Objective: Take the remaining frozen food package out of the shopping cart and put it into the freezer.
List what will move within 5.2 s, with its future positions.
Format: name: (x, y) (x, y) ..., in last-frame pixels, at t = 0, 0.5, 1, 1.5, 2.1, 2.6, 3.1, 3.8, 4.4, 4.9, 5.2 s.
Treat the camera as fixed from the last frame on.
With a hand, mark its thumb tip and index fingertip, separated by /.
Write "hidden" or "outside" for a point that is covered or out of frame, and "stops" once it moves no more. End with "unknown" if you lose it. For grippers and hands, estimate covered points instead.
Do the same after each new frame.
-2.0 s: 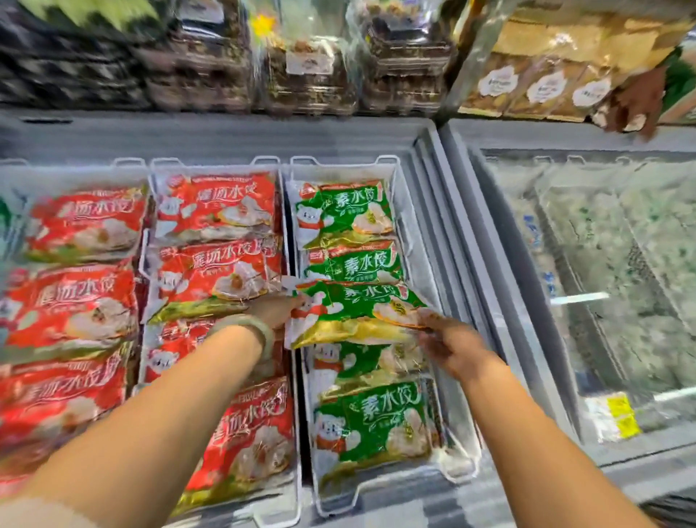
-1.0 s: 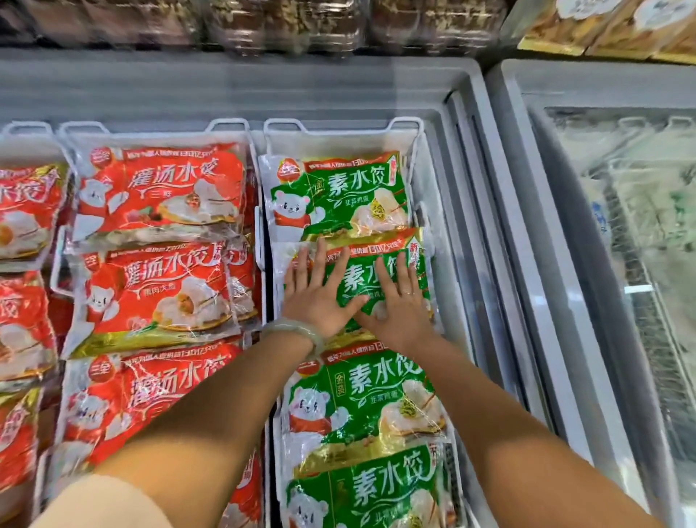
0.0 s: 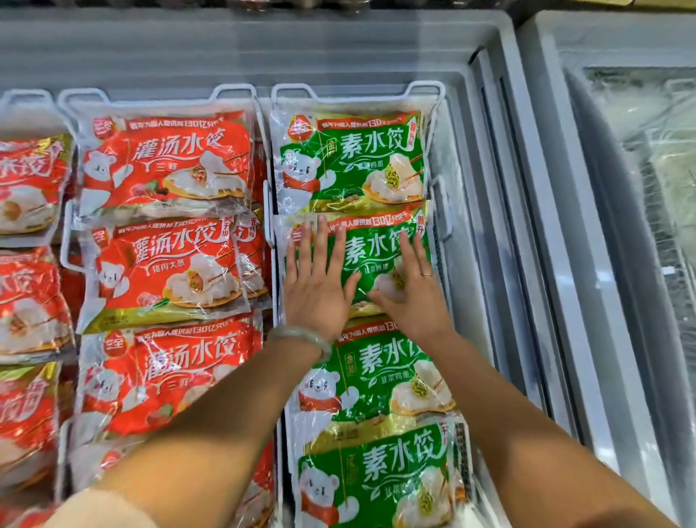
red dumpling package: outside outside outside outside outside outside (8, 511) outside outside outside outside
red dumpling package with gold trim: (24, 419) (24, 419) (24, 419) (24, 419) (24, 419) (24, 419) (24, 419) (24, 419) (24, 419) outside outside
left hand: (358, 270)/(333, 225) (362, 394)/(339, 335) (380, 404)/(372, 346) (370, 521)/(365, 445) (284, 507)/(273, 443) outside outside outside outside outside outside
right hand: (367, 286)/(403, 231) (369, 371)/(388, 330) (372, 371)/(396, 326) (373, 484)/(388, 431) (341, 462)/(362, 428) outside/(77, 467) outside/(16, 494) outside outside outside outside

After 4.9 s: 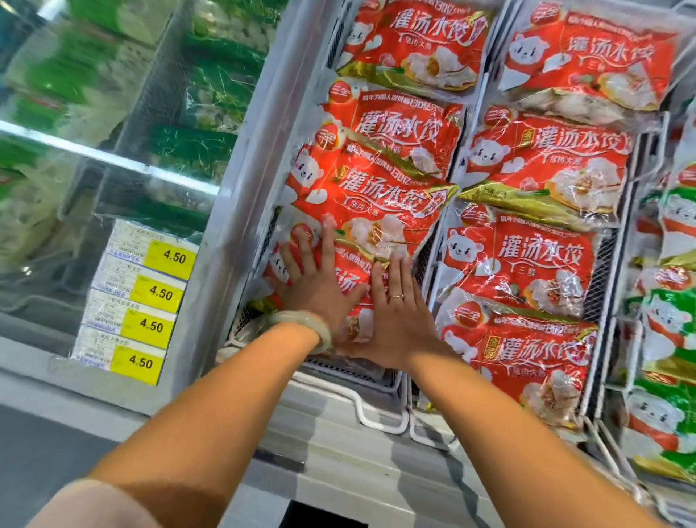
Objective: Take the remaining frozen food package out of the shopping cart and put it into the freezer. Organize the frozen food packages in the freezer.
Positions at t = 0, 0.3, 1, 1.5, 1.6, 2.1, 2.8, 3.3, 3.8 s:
red dumpling package: (323, 285) (325, 289) (331, 307) (340, 319) stops
red dumpling package with gold trim: (368, 194) (368, 192) (368, 192) (368, 192) (368, 192) (360, 222) stops
left hand: (366, 284)/(321, 224) (369, 291)/(318, 244) (358, 285)/(332, 248) (345, 245)/(317, 208) (355, 207)/(333, 169) (355, 211)/(327, 175) (364, 204)/(345, 167) (486, 127)/(481, 77) (593, 75)/(593, 40)
right hand: (334, 346)/(378, 262) (354, 324)/(380, 266) (358, 350)/(361, 271) (366, 269)/(377, 235) (373, 225)/(396, 184) (352, 264)/(380, 188) (352, 254)/(384, 186) (536, 150)/(564, 116) (598, 102)/(614, 79)

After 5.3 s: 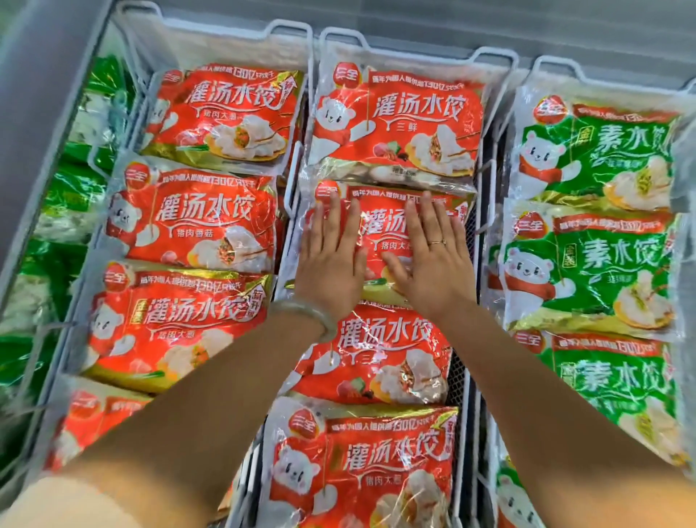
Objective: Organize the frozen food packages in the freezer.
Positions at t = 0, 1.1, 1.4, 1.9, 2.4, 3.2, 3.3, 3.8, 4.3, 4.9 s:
sliding glass freezer lid: (27, 142) (27, 142) (27, 142) (27, 142) (27, 142) (27, 142) outside outside outside (212, 319)
left hand: (364, 243)/(352, 198) outside/(336, 417) outside/(329, 422) outside/(337, 424) outside/(167, 477) outside outside outside outside/(183, 454) outside/(515, 483)
right hand: (390, 249)/(416, 201) outside/(361, 435) outside/(355, 433) outside/(357, 438) outside outside outside outside (220, 501)/(232, 424) outside/(593, 459)

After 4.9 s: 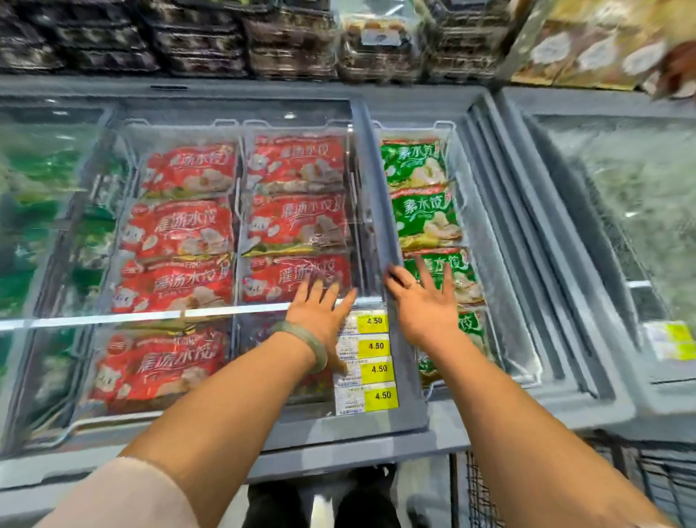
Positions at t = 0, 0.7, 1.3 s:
sliding glass freezer lid: (201, 267) (349, 262) (390, 254)
left hand: (354, 366)/(358, 282) (482, 340)/(496, 279) (518, 337)/(534, 278)
right hand: (407, 294)/(387, 263) (541, 288)/(520, 253) (571, 290)/(554, 253)

